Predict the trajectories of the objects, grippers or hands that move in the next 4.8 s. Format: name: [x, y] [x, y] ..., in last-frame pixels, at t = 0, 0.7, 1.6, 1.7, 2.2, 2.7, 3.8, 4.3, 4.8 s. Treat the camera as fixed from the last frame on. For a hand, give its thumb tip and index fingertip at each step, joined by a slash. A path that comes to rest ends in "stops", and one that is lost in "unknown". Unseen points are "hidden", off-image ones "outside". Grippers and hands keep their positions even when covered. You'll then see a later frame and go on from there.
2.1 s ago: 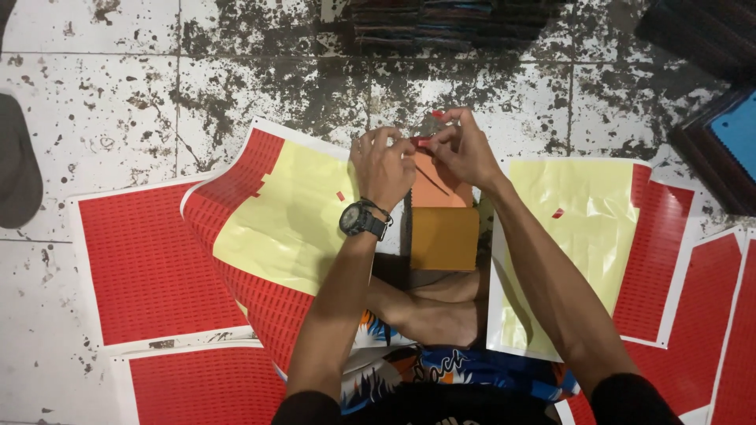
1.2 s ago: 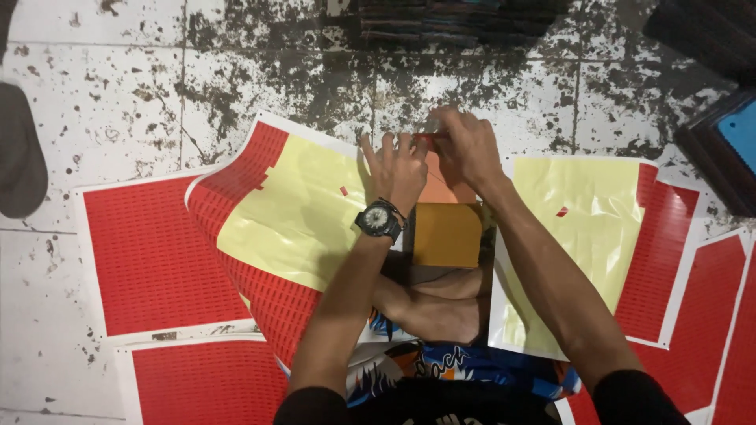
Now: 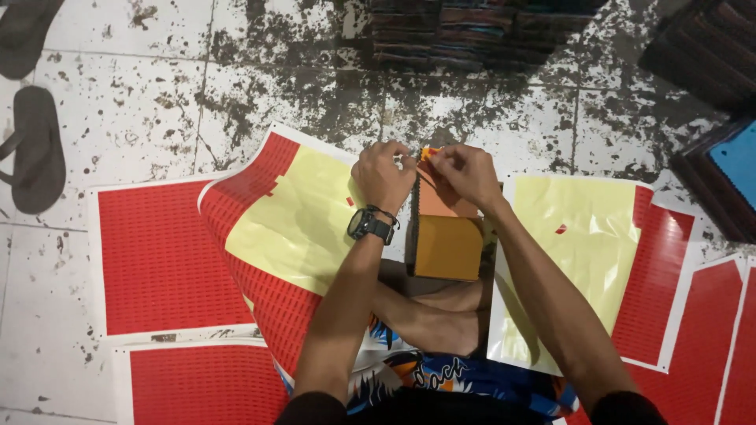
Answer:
small red sticker: [425, 152] hidden [421, 166] [421, 167] [430, 156] hidden hidden hidden hidden
left hand: [403, 160]/[406, 158] [416, 164]/[427, 158] [410, 146]/[411, 127] [412, 149]/[415, 128] [421, 163]/[422, 155] [420, 167]/[427, 155] [419, 137]/[423, 130] [401, 142]/[401, 133] [419, 174]/[419, 165]
right hand: [432, 164]/[437, 163] [438, 161]/[438, 160] [439, 182]/[434, 170] [437, 178]/[435, 172] [441, 162]/[437, 163] [436, 161]/[435, 165] [439, 201]/[437, 187] [443, 174]/[440, 177] [435, 160]/[437, 166]

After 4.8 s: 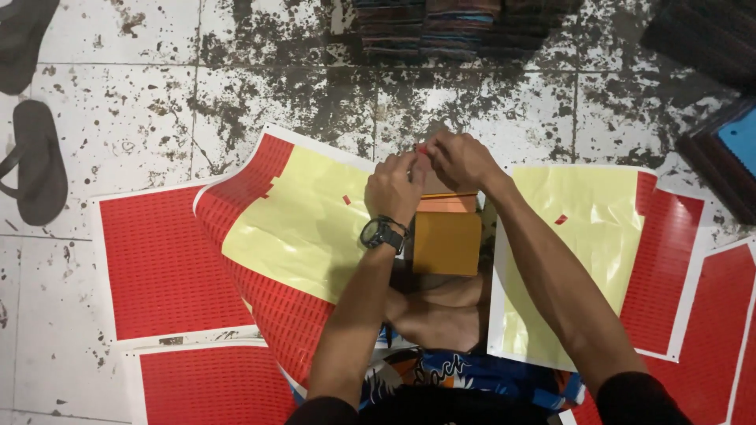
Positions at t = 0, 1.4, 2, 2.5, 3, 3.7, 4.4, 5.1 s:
left hand: [415, 170]/[414, 160] [422, 136]/[431, 129] [414, 166]/[410, 158] [420, 169]/[421, 153] [410, 162]/[412, 152] [412, 151]/[424, 158] [401, 147]/[424, 158] [430, 176]/[438, 165]
right hand: [431, 154]/[433, 160] [426, 192]/[424, 190] [433, 149]/[433, 156] [437, 153]/[442, 150] [444, 150]/[446, 151] [441, 182]/[438, 152] [457, 244]/[450, 238] [480, 236]/[483, 198]

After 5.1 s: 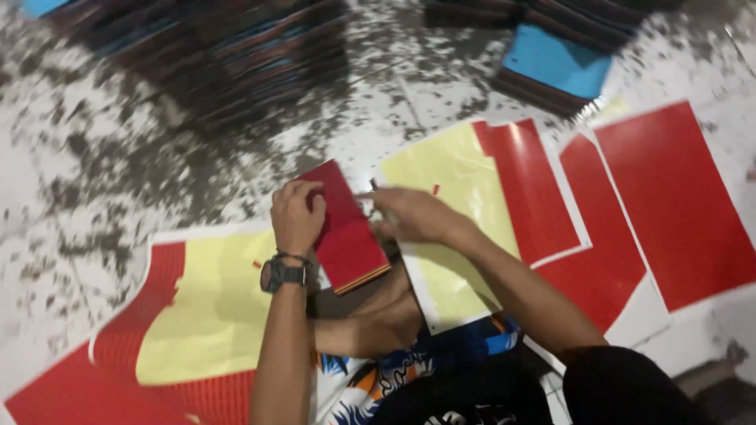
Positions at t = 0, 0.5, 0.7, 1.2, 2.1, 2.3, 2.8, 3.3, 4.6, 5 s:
multicolored fabric swatch book: [344, 228] [348, 210] stops
red sticker sheet with yellow backing: [478, 216] [499, 211] [506, 212] [509, 217] [499, 222] [499, 222] [504, 220] [504, 220] [497, 231] [499, 229]
left hand: [319, 200]/[321, 187] [493, 175]/[489, 140] [495, 176]/[494, 138] [498, 189]/[498, 149] [492, 183]/[492, 131] [493, 182]/[488, 131] [512, 160]/[483, 124] [492, 172]/[483, 132] [481, 143]/[462, 100] [484, 143]/[468, 103]
right hand: [376, 229]/[362, 196] [481, 163]/[487, 152] [484, 161]/[490, 151] [496, 159]/[498, 159] [484, 166]/[490, 156] [488, 161]/[491, 156] [511, 174]/[508, 153] [501, 161]/[495, 158] [472, 165]/[476, 158] [475, 161]/[477, 156]

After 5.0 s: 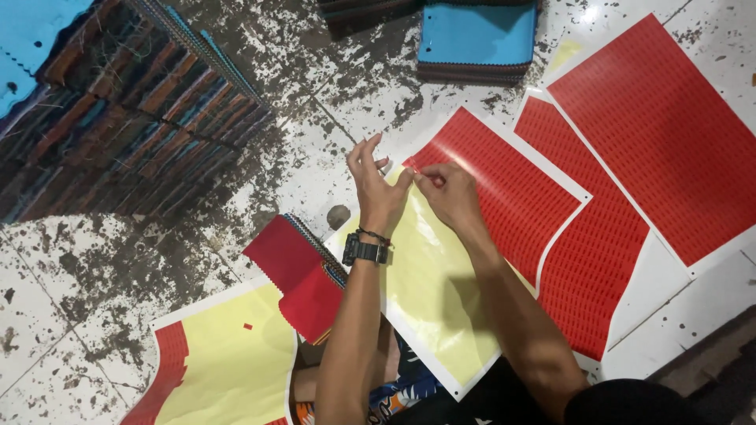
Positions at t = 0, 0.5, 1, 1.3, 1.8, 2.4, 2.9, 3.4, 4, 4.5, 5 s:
left hand: [411, 171]/[381, 136] [413, 171]/[385, 132] [410, 174]/[383, 139] [403, 177]/[376, 141] [408, 180]/[381, 142] [403, 175]/[380, 141] [401, 174]/[374, 141] [409, 170]/[379, 136] [394, 162]/[364, 135] [407, 167]/[381, 139] [409, 167]/[381, 141]
right hand: [419, 183]/[423, 174] [425, 183]/[428, 174] [420, 186]/[430, 174] [420, 191]/[428, 174] [423, 188]/[426, 175] [418, 191]/[421, 183] [422, 181]/[432, 161] [418, 186]/[425, 179] [427, 163]/[438, 148] [421, 176]/[423, 170] [418, 175]/[422, 172]

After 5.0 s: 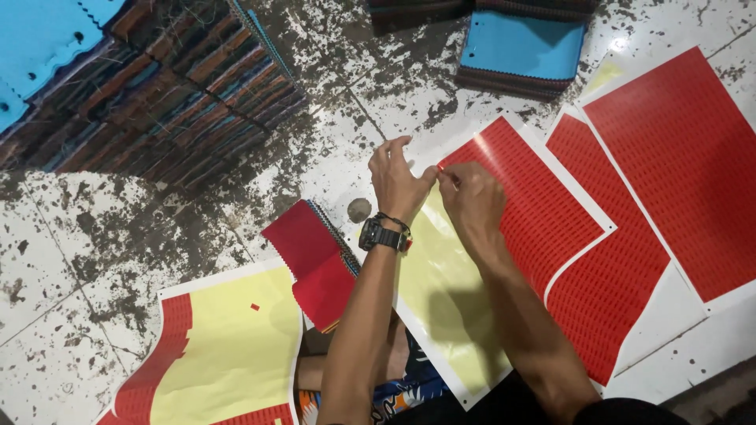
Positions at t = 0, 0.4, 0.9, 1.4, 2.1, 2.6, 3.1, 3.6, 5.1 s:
red sticker sheet with yellow backing: [476, 256] [477, 259] [476, 257] [471, 255] [477, 256] [475, 258] [464, 243] stops
left hand: [434, 170]/[410, 141] [438, 172]/[410, 143] [437, 171]/[411, 143] [379, 130]/[390, 111] [435, 188]/[410, 144] [436, 189]/[411, 150] [314, 172]/[330, 145] [238, 234]/[271, 223] [277, 237]/[267, 228]
right hand: [442, 180]/[446, 177] [447, 176]/[452, 172] [444, 174]/[448, 175] [424, 190]/[428, 189] [437, 174]/[445, 164] [437, 168]/[438, 166] [372, 221]/[378, 218] [318, 220]/[311, 206] [283, 217]/[287, 217]

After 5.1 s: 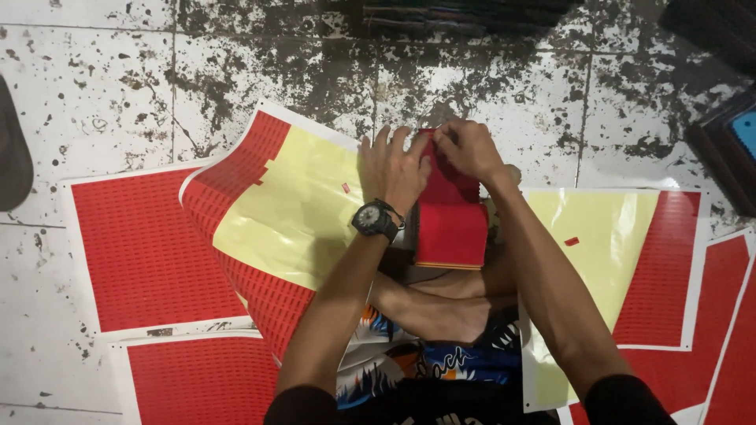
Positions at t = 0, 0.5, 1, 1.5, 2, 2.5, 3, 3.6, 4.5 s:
small red sticker: hidden hidden [420, 129] [434, 140] [433, 132] hidden hidden hidden hidden
left hand: [425, 153]/[423, 137] [426, 166]/[427, 144] [416, 158]/[422, 120] [422, 157]/[423, 118] [420, 152]/[430, 136] [414, 154]/[426, 128] [404, 144]/[409, 109] [421, 149]/[422, 140] [424, 161]/[427, 145]
right hand: [440, 138]/[439, 140] [443, 139]/[444, 133] [450, 173]/[447, 166] [446, 152]/[442, 151] [442, 139]/[447, 143] [445, 133]/[450, 136] [442, 172]/[443, 155] [448, 147]/[444, 148] [446, 142]/[449, 137]

